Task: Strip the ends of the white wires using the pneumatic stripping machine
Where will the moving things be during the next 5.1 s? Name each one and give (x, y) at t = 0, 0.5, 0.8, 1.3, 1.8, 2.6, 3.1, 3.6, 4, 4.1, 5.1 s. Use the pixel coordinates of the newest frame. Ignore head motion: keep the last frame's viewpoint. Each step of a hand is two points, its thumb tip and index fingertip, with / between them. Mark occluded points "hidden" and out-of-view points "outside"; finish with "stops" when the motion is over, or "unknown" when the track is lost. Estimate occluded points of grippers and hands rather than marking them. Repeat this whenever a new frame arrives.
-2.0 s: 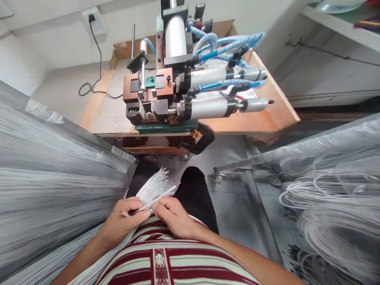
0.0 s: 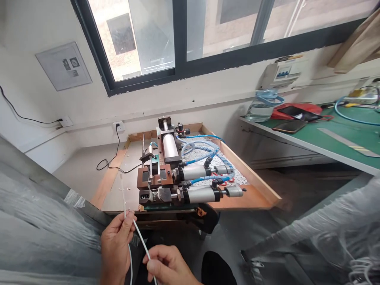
white wire: (127, 231) (121, 207) (123, 207) (126, 210) (135, 247) (98, 247) (124, 222) (127, 221) (128, 226) (129, 226) outside
white wire: (144, 247) (157, 210) (155, 209) (154, 210) (146, 243) (149, 260) (155, 213) (154, 211) (154, 213) (154, 212) (139, 264)
left hand: (131, 213)/(132, 215) (126, 209)/(126, 208) (127, 211)/(127, 209) (132, 213)/(132, 211) (135, 219)/(138, 217) (106, 223)/(109, 228) (122, 221)/(125, 218) (126, 221)/(128, 218) (126, 223)/(129, 220) (126, 224)/(129, 220) (127, 243)/(131, 231)
right hand: (149, 267)/(145, 273) (156, 212)/(151, 221) (154, 211)/(150, 220) (155, 211)/(149, 219) (147, 253)/(143, 266) (151, 266)/(148, 278) (156, 212)/(150, 219) (155, 211)/(150, 218) (155, 212)/(150, 218) (155, 213)/(150, 218) (143, 273)/outside

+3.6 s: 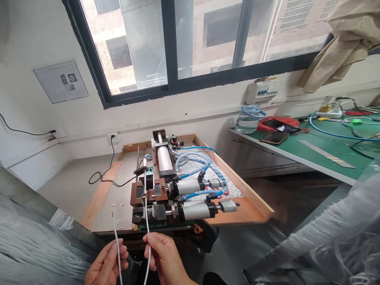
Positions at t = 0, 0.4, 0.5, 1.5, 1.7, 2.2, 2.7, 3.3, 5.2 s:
white wire: (118, 245) (119, 251) (120, 251) outside outside outside outside outside hidden
white wire: (148, 231) (148, 234) (148, 233) outside outside outside outside outside hidden
left hand: (117, 245)/(119, 241) (116, 248)/(120, 243) (117, 248)/(120, 244) (116, 273)/(122, 258) (115, 283)/(120, 265) outside/(118, 279) outside/(115, 280) outside unknown
right hand: (149, 232)/(143, 240) (149, 233)/(143, 240) (149, 234)/(143, 241) outside outside outside outside outside unknown

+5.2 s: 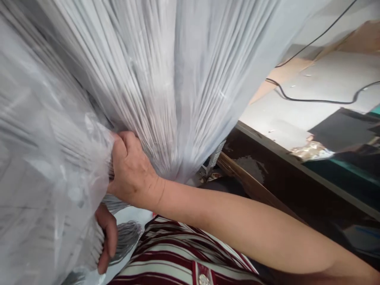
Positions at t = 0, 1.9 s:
bundle of white wires: (98, 162) (197, 191)
right hand: (98, 172)/(107, 133) (254, 165)/(260, 171)

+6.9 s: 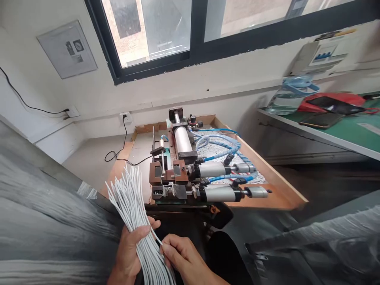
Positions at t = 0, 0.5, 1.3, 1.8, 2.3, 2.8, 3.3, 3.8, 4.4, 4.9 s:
bundle of white wires: (138, 226) (136, 235) hidden hidden (129, 208) (137, 210) (132, 202) (138, 203) (132, 200) hidden
white wire: (159, 240) (160, 261) (174, 203) (169, 197) (163, 211) hidden hidden hidden hidden hidden
white wire: hidden hidden hidden hidden hidden (159, 213) (169, 204) (172, 207) (183, 212) (188, 219)
white wire: hidden hidden hidden hidden hidden hidden hidden (155, 203) (170, 207) (170, 212)
left hand: (149, 225)/(145, 214) (146, 243)/(148, 230) unknown
right hand: (163, 242)/(164, 260) (164, 257)/(167, 280) (178, 207)/(172, 215) (174, 202)/(169, 211) (168, 220)/(166, 231) (160, 223)/(159, 233) (169, 205)/(165, 217) (158, 219)/(160, 223) (171, 218)/(165, 219) (177, 233)/(172, 238)

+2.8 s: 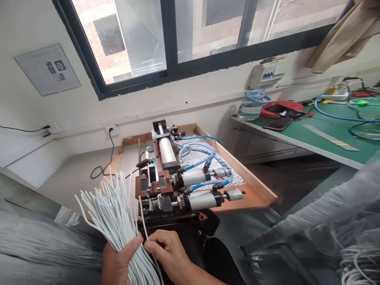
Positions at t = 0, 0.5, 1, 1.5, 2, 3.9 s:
bundle of white wires: (122, 231) (116, 223) (122, 224) (116, 222) hidden hidden
white wire: (145, 231) (155, 220) (157, 222) (169, 227) (175, 234) hidden
white wire: hidden hidden (141, 221) (156, 222) (157, 229) hidden
white wire: hidden hidden hidden (136, 214) hidden (157, 218)
right hand: (146, 242)/(146, 255) (154, 222)/(151, 235) (144, 238)/(146, 243) (157, 236)/(152, 237) (164, 251)/(160, 257) (155, 214)/(152, 225)

